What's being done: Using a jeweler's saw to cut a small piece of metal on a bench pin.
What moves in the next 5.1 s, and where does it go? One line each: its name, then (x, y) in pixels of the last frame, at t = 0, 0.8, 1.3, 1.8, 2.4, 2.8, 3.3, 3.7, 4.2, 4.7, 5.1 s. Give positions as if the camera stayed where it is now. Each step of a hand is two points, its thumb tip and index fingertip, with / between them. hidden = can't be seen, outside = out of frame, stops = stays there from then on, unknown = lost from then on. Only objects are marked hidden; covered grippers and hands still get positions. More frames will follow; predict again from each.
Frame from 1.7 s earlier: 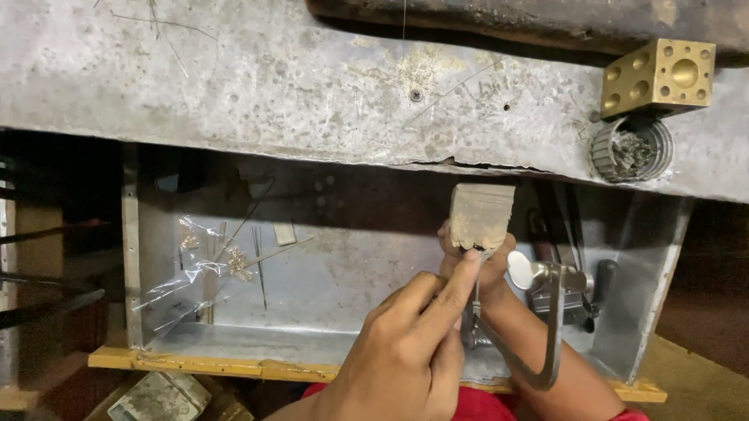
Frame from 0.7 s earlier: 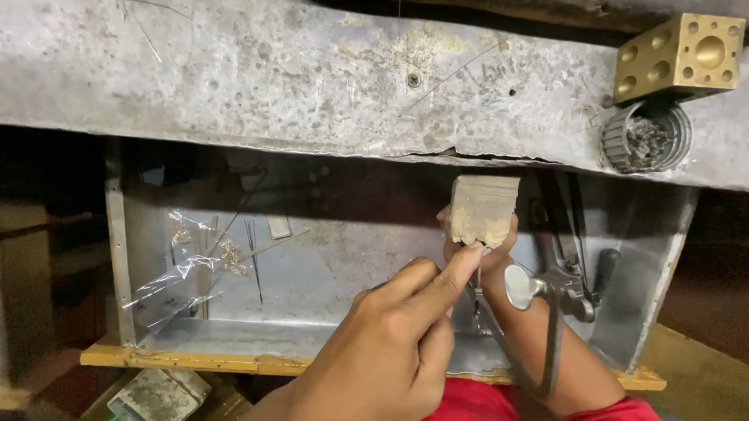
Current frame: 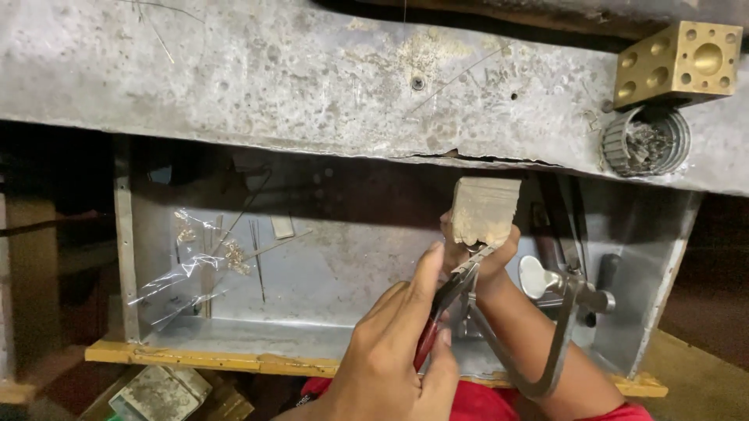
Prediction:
jeweler's saw: (559, 345) (554, 332) (566, 331) (567, 327) (567, 338) (568, 343) (537, 319) (557, 347) (516, 303) (544, 332) (515, 305)
red-handled pliers: (442, 306) (466, 289) (453, 307) (456, 303) (463, 300) (465, 287) (464, 287) (465, 292) (460, 283) (465, 278) (459, 286)
small pierced silver strip: (473, 261) (471, 258) (473, 262) (470, 261) (480, 253) (481, 248) (479, 247) (482, 251) (484, 249) (487, 246) (490, 250)
left hand: (441, 333)/(436, 245) (435, 335)/(459, 264) (440, 339)/(458, 271) (448, 334)/(455, 280) (466, 319)/(475, 256) (467, 311)/(470, 252) (468, 309)/(474, 251) (469, 315)/(474, 254) (464, 311)/(475, 251) (461, 307)/(474, 252) (458, 307)/(474, 256)
right hand: (484, 224)/(463, 216) (452, 217)/(451, 224) (492, 229)/(465, 226) (462, 228)/(466, 225) (495, 224)/(464, 234) (496, 224)/(472, 233) (463, 216)/(444, 216) (496, 225)/(453, 216) (438, 220)/(438, 219) (454, 208)/(449, 211) (485, 209)/(447, 206)

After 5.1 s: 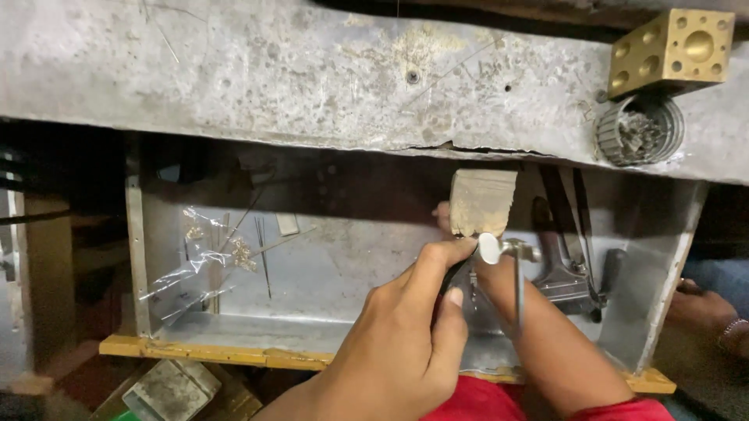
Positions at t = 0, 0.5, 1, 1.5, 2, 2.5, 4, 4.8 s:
jeweler's saw: (518, 298) (544, 302) (692, 241) (679, 234) (634, 298) (511, 296) (531, 307) (555, 344)
red-handled pliers: (456, 274) (463, 288) (415, 323) (414, 322) (434, 370) (439, 288) (444, 254) (446, 266)
small pierced silver strip: (486, 239) (491, 244) (596, 187) (584, 183) (516, 240) (438, 259) (439, 237) (443, 241)
left hand: (455, 295)/(471, 245) (462, 322)/(479, 224) (409, 347)/(443, 266) (411, 334)/(441, 263) (429, 355)/(477, 282) (408, 338)/(435, 262) (434, 306)/(437, 238) (432, 306)/(443, 242)
right hand: (488, 202)/(450, 200) (487, 212)/(462, 222) (506, 220)/(491, 252) (503, 222)/(484, 254) (471, 234)/(463, 254) (444, 230)/(444, 250) (429, 204)/(455, 231) (431, 205)/(452, 218)

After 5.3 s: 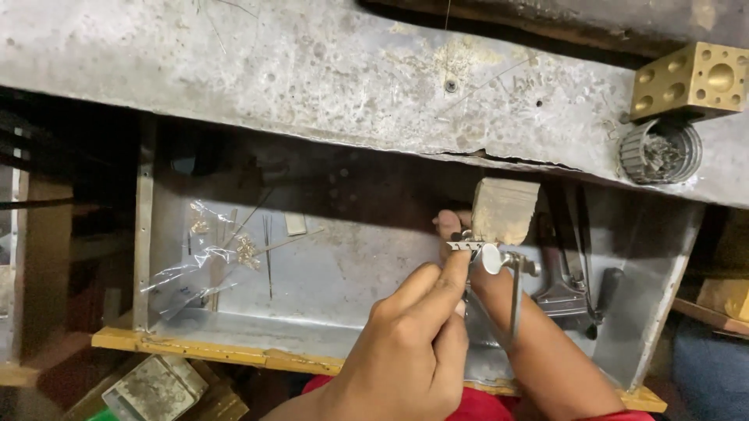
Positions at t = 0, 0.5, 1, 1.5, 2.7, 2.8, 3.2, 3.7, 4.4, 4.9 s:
jeweler's saw: (515, 306) (537, 333) (522, 324) (519, 318) (539, 340) (537, 336) (516, 319) (509, 305) (510, 305) (533, 324)
red-handled pliers: (467, 269) (473, 261) (476, 255) (474, 256) (472, 254) (473, 252) (469, 258) hidden hidden (473, 253)
left hand: (457, 310)/(471, 246) (451, 305)/(473, 246) (449, 299)/(475, 246) (444, 295)/(477, 245) (431, 292)/(475, 243) (432, 291)/(475, 244) (432, 291)/(476, 245) (428, 292)/(476, 249) (433, 292)/(476, 245) (436, 293)/(475, 246)
right hand: (443, 214)/(438, 225) (449, 212)/(442, 223) (444, 218)/(438, 222) (445, 225)/(448, 235) (445, 226)/(451, 236) (449, 233)/(457, 232) (448, 243)/(464, 236) (449, 245)/(450, 236) (448, 229)/(440, 229) (454, 238)/(460, 240)

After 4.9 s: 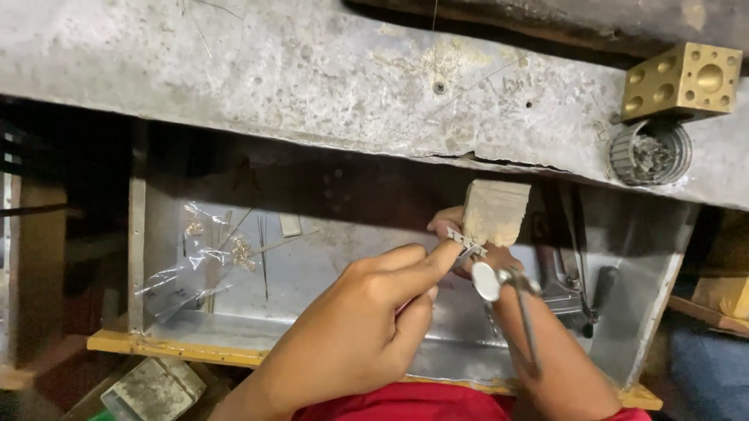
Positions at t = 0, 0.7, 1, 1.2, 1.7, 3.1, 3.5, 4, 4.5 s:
jeweler's saw: (527, 325) (521, 329) (524, 335) (492, 294) (533, 333) (523, 319) (504, 301) (501, 296) (517, 305)
red-handled pliers: (462, 257) (462, 261) (466, 259) (406, 306) (464, 255) stops
right hand: (448, 239)/(454, 242) (446, 251)/(448, 235) (442, 231)/(437, 231) (445, 237)/(434, 233) (450, 250)/(446, 231) (455, 253)/(440, 223) (437, 224)/(430, 227) (440, 231)/(432, 226) (444, 227)/(433, 221)

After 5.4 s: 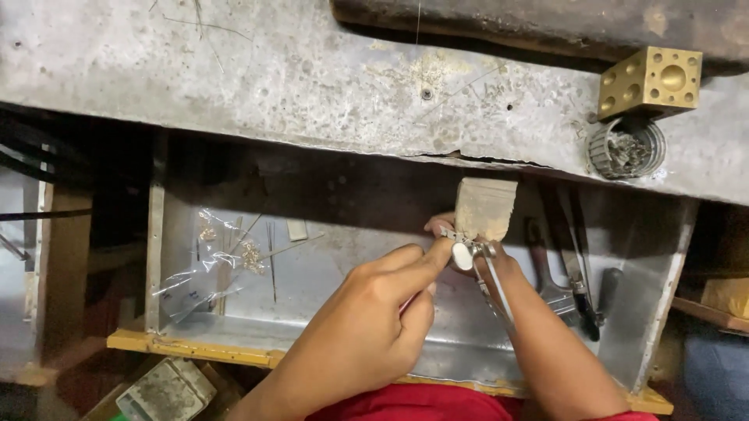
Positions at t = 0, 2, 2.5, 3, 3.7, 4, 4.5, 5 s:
jeweler's saw: (500, 295) (626, 329) (537, 321) (542, 323) (527, 320) (539, 334) (506, 298) (536, 337)
small pierced silver strip: (458, 237) (477, 234) (473, 226) stops
left hand: (421, 293)/(458, 244) (440, 307)/(467, 245) (433, 299)/(463, 240) (433, 299)/(463, 242) (427, 301)/(461, 244) (425, 301)/(460, 244) stops
right hand: (436, 229)/(432, 229) (475, 245)/(475, 246) (442, 232)/(457, 252) (444, 232)/(452, 255) (439, 224)/(452, 245) (443, 231)/(453, 247) (436, 230)/(434, 232) (437, 224)/(438, 236)

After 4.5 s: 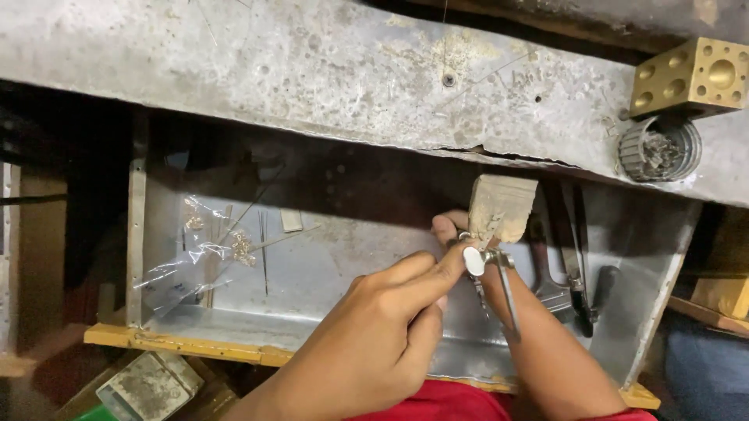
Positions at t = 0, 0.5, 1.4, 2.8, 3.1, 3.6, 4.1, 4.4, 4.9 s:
jeweler's saw: (509, 298) (539, 340) (526, 316) (526, 308) (530, 315) (515, 306) (517, 301) (543, 322) (545, 317)
red-handled pliers: hidden hidden hidden hidden hidden hidden hidden (425, 321) (476, 268)
small pierced silver strip: (489, 228) (492, 230) (500, 235) (493, 238) (494, 238) (498, 237) (500, 238) (502, 235) (504, 244)
left hand: (434, 306)/(478, 248) (434, 306)/(481, 246) (449, 310)/(481, 244) (441, 306)/(474, 248) (442, 306)/(476, 247) (440, 304)/(478, 248) (445, 305)/(482, 248) (450, 306)/(480, 242) (457, 309)/(478, 246)
right hand: (439, 226)/(436, 227) (442, 219)/(440, 231) (446, 216)/(439, 229) (445, 210)/(437, 221) (445, 213)/(439, 223) (444, 214)/(436, 221) (442, 214)/(436, 220) (447, 207)/(438, 215) (452, 208)/(438, 218)

